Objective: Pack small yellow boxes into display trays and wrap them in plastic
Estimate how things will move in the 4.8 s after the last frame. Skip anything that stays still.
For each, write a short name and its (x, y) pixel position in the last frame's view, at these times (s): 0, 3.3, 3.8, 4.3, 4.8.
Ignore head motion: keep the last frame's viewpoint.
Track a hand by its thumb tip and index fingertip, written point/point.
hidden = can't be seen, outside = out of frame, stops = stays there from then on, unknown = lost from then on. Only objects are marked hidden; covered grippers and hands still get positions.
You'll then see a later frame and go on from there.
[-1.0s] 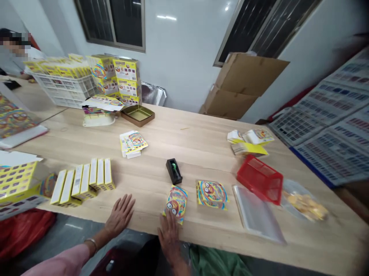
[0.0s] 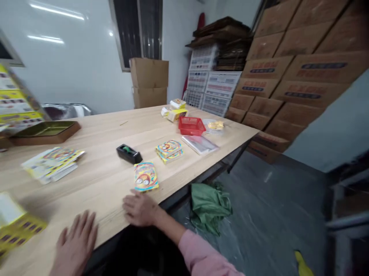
right hand: (127, 213)/(128, 208) outside outside outside outside

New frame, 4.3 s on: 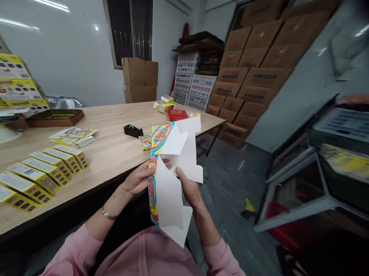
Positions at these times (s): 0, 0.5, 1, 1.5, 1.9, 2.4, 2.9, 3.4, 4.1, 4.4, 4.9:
printed cardboard display tray: (172, 175) (187, 194) (173, 223) (162, 203) (158, 215) (161, 212) (163, 212) (162, 209) (162, 209) (159, 209) (156, 204)
left hand: (157, 168)/(165, 163) (149, 166)/(160, 175) (143, 201)/(139, 178) (129, 202)/(131, 186) (128, 213)/(141, 192) (138, 194)/(147, 191) (149, 201)/(155, 189) (153, 193)/(155, 186) (131, 188)/(136, 181) (137, 204)/(130, 191) (142, 203)/(132, 187)
right hand: (181, 168)/(178, 163) (211, 190)/(202, 182) (181, 198)/(176, 202) unknown

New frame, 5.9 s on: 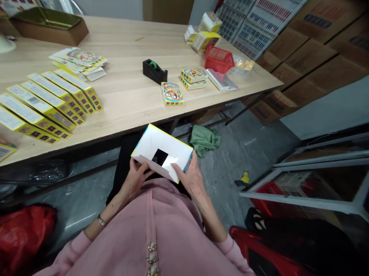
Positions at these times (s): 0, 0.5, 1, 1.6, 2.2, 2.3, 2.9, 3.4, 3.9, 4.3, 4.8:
printed cardboard display tray: (162, 155) (161, 152) (165, 151) (164, 150) (166, 149) (165, 148) (164, 147) (168, 148) (195, 134) (130, 106) (134, 105)
left hand: (148, 162)/(141, 154) (147, 150)/(146, 146) (154, 150)/(150, 148) (149, 145)/(150, 145) (160, 149)/(150, 139) (160, 146)/(151, 139) (157, 146)/(150, 140) (159, 144)/(162, 140) (171, 166)/(167, 150) (146, 130)/(145, 119) (138, 121)/(133, 121)
right hand: (175, 161)/(197, 148) (169, 152)/(175, 142) (171, 154)/(180, 143) (173, 156)/(181, 142) (175, 154)/(183, 142) (175, 155)/(182, 143) (175, 149)/(179, 141) (183, 152)/(186, 141) (188, 167)/(196, 150) (172, 127)/(170, 115) (139, 117)/(134, 112)

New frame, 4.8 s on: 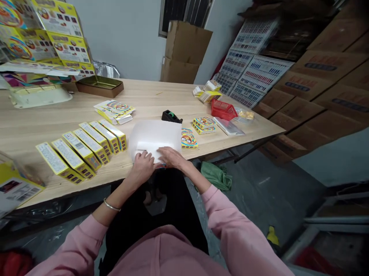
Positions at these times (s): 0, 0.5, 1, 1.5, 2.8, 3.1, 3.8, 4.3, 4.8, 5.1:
printed cardboard display tray: (155, 145) (155, 146) (153, 144) (153, 141) (145, 129) stops
small yellow box: (189, 138) (189, 138) (189, 138) (185, 135) (210, 117) (210, 117) (212, 131) (204, 135) (208, 134) (218, 132)
stack of small yellow boxes: (204, 125) (204, 125) (204, 125) (204, 125) (203, 125) (204, 124) (205, 136) (197, 127) (208, 126) (221, 118)
left hand: (159, 163)/(154, 162) (147, 151)/(145, 154) (149, 158)/(144, 159) (164, 156)/(164, 156) (207, 111)/(203, 108) (213, 113)/(206, 118) (215, 127)/(209, 124) (221, 127)/(221, 117) (205, 116)/(209, 123) (202, 112)/(203, 111)
right hand: (159, 157)/(155, 152) (157, 155)/(153, 150) (161, 157)/(161, 157) (184, 138)/(193, 133) (209, 121)/(214, 119) (214, 119)/(214, 120) (216, 135)/(224, 132) (202, 140)/(215, 122) (207, 141)/(214, 127) (215, 136)/(215, 126)

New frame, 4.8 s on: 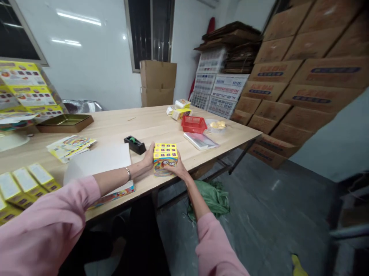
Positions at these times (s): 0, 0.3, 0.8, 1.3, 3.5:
printed cardboard display tray: (103, 169) (103, 169) (113, 181) stops
small yellow box: (165, 159) (161, 159) (92, 177) hidden hidden
stack of small yellow boxes: (165, 150) (164, 142) (95, 159) hidden (73, 164)
pair of small yellow boxes: outside outside outside outside (94, 177)
left hand: (157, 141)/(164, 147) (133, 142)/(138, 140) (75, 201)/(72, 190) (42, 224)/(34, 212) (90, 198)/(74, 187)
right hand: (165, 168)/(175, 148) (156, 165)/(162, 151) (88, 180)/(104, 155) unknown

